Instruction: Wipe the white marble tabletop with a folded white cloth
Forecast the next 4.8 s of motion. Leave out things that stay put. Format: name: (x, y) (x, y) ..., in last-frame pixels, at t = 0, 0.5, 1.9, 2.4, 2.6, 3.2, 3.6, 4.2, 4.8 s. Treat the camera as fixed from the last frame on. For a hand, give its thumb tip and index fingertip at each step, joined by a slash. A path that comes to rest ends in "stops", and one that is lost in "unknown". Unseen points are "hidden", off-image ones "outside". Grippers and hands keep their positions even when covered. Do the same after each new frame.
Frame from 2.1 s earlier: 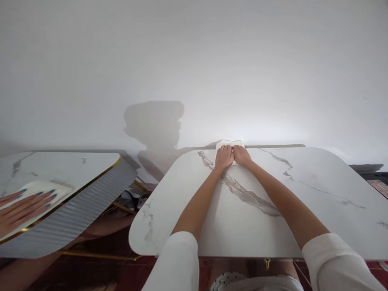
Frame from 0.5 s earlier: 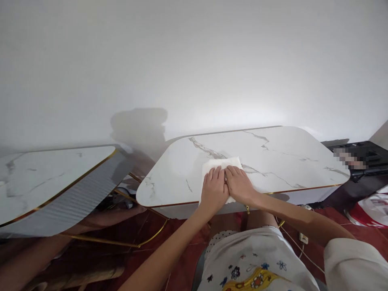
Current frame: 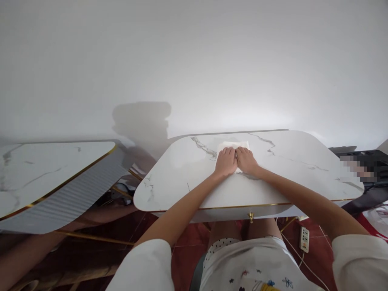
folded white cloth: (233, 154) (227, 137) (234, 145) (233, 166) (233, 174) (245, 160) (240, 144) (236, 133) (242, 133)
left hand: (233, 157)/(237, 153) (228, 140)/(230, 138) (235, 148)/(238, 144) (232, 169)/(236, 162) (232, 180)/(237, 169) (246, 165)/(249, 158) (241, 148)/(243, 143) (238, 136)/(239, 134) (245, 135)/(247, 133)
right hand: (237, 156)/(235, 153) (231, 139)/(229, 137) (239, 147)/(236, 144) (235, 168)/(234, 161) (237, 178)/(234, 169) (249, 164)/(246, 158) (244, 147)/(241, 143) (241, 136)/(238, 134) (248, 135)/(244, 133)

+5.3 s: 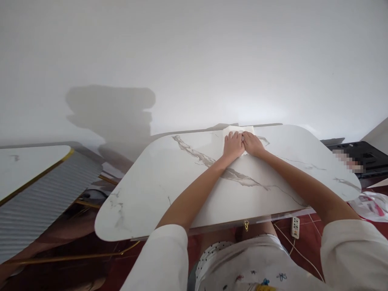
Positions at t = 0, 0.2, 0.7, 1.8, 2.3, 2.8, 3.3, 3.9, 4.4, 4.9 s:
folded white cloth: (239, 137) (240, 143) (240, 169) (252, 153) (240, 133) (241, 127) (247, 130) (253, 142) (253, 166) (262, 181)
left hand: (242, 141)/(243, 137) (242, 148)/(243, 142) (242, 177)/(243, 164) (256, 158)/(257, 151) (245, 137)/(246, 134) (247, 130)/(247, 129) (252, 134)/(252, 130) (256, 147)/(257, 143) (258, 175)/(258, 167) (270, 195)/(267, 177)
right hand: (244, 140)/(240, 137) (245, 146)/(241, 142) (245, 172)/(241, 165) (258, 155)/(254, 152) (247, 135)/(243, 135) (248, 129)/(245, 130) (253, 133)/(248, 130) (259, 144)/(254, 142) (261, 172)/(255, 164) (272, 189)/(264, 177)

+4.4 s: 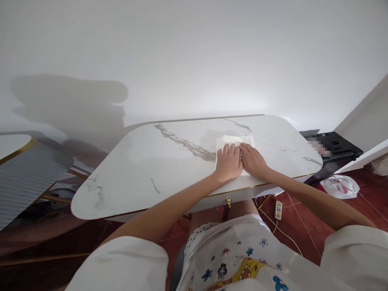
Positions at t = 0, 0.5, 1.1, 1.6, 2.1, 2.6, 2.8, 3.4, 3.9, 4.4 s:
folded white cloth: (235, 150) (242, 163) (240, 133) (232, 118) (235, 117) (240, 122) (242, 127) (243, 146) (251, 163) (254, 142)
left hand: (239, 158)/(239, 151) (249, 174)/(246, 159) (245, 136)/(246, 134) (237, 122)/(237, 120) (241, 120)/(241, 118) (245, 126)/(245, 122) (247, 131)/(247, 126) (248, 154)/(248, 145) (257, 173)/(256, 159) (259, 147)/(260, 141)
right hand: (241, 155)/(237, 149) (250, 168)/(244, 159) (249, 135)/(242, 132) (240, 122)/(235, 119) (244, 119)/(239, 117) (248, 126)/(243, 121) (250, 130)/(245, 125) (252, 151)/(246, 144) (259, 170)/(253, 159) (263, 145)/(257, 139)

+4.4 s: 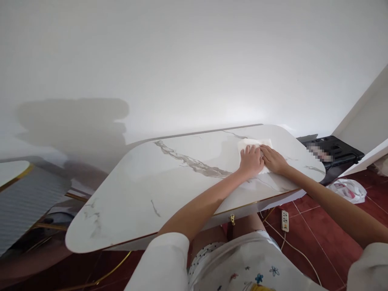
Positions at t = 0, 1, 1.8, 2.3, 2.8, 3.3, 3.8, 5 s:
folded white cloth: (255, 152) (238, 127) (246, 132) (251, 147) (254, 166) (269, 166) (259, 145) (246, 128)
left hand: (260, 157)/(260, 151) (244, 130)/(243, 127) (252, 135)/(251, 131) (258, 151)/(256, 146) (264, 173)/(260, 161) (280, 175)/(275, 161) (268, 149)/(265, 143) (253, 130)/(250, 126)
right hand: (263, 155)/(257, 148) (246, 129)/(241, 126) (254, 135)/(249, 131) (259, 149)/(253, 144) (265, 170)/(256, 160) (279, 170)/(270, 161) (268, 147)/(261, 141) (253, 129)/(249, 125)

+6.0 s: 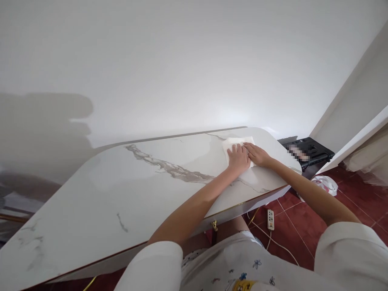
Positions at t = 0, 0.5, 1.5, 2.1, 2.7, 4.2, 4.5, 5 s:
folded white cloth: (238, 150) (244, 167) (246, 143) (236, 132) (242, 130) (262, 163) (266, 164) (268, 152)
left hand: (247, 155)/(245, 148) (256, 178)/(250, 164) (254, 148)/(251, 140) (246, 136)/(243, 130) (250, 131)/(247, 126) (274, 170)/(268, 158) (280, 173)/(273, 161) (281, 159)/(274, 148)
right hand: (248, 152)/(241, 146) (254, 172)/(246, 163) (254, 144)/(249, 140) (246, 133)/(240, 130) (250, 130)/(245, 127) (272, 166)/(264, 157) (276, 169)/(267, 160) (278, 155)/(270, 147)

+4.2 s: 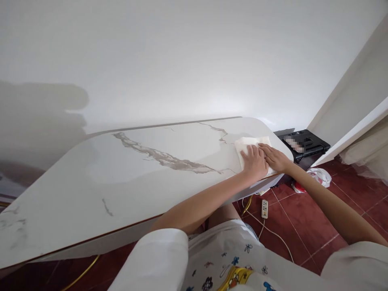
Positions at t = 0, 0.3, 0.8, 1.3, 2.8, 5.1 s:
folded white cloth: (254, 153) (257, 154) (261, 142) (246, 128) (267, 138) (94, 207)
left hand: (265, 160)/(260, 148) (271, 163)/(265, 151) (274, 149)/(267, 138) (256, 131)/(253, 124) (277, 144)/(272, 135) (61, 216)/(77, 192)
right hand: (263, 156)/(256, 148) (268, 159)/(259, 150) (271, 145)/(263, 138) (256, 129)/(251, 124) (277, 142)/(270, 135) unknown

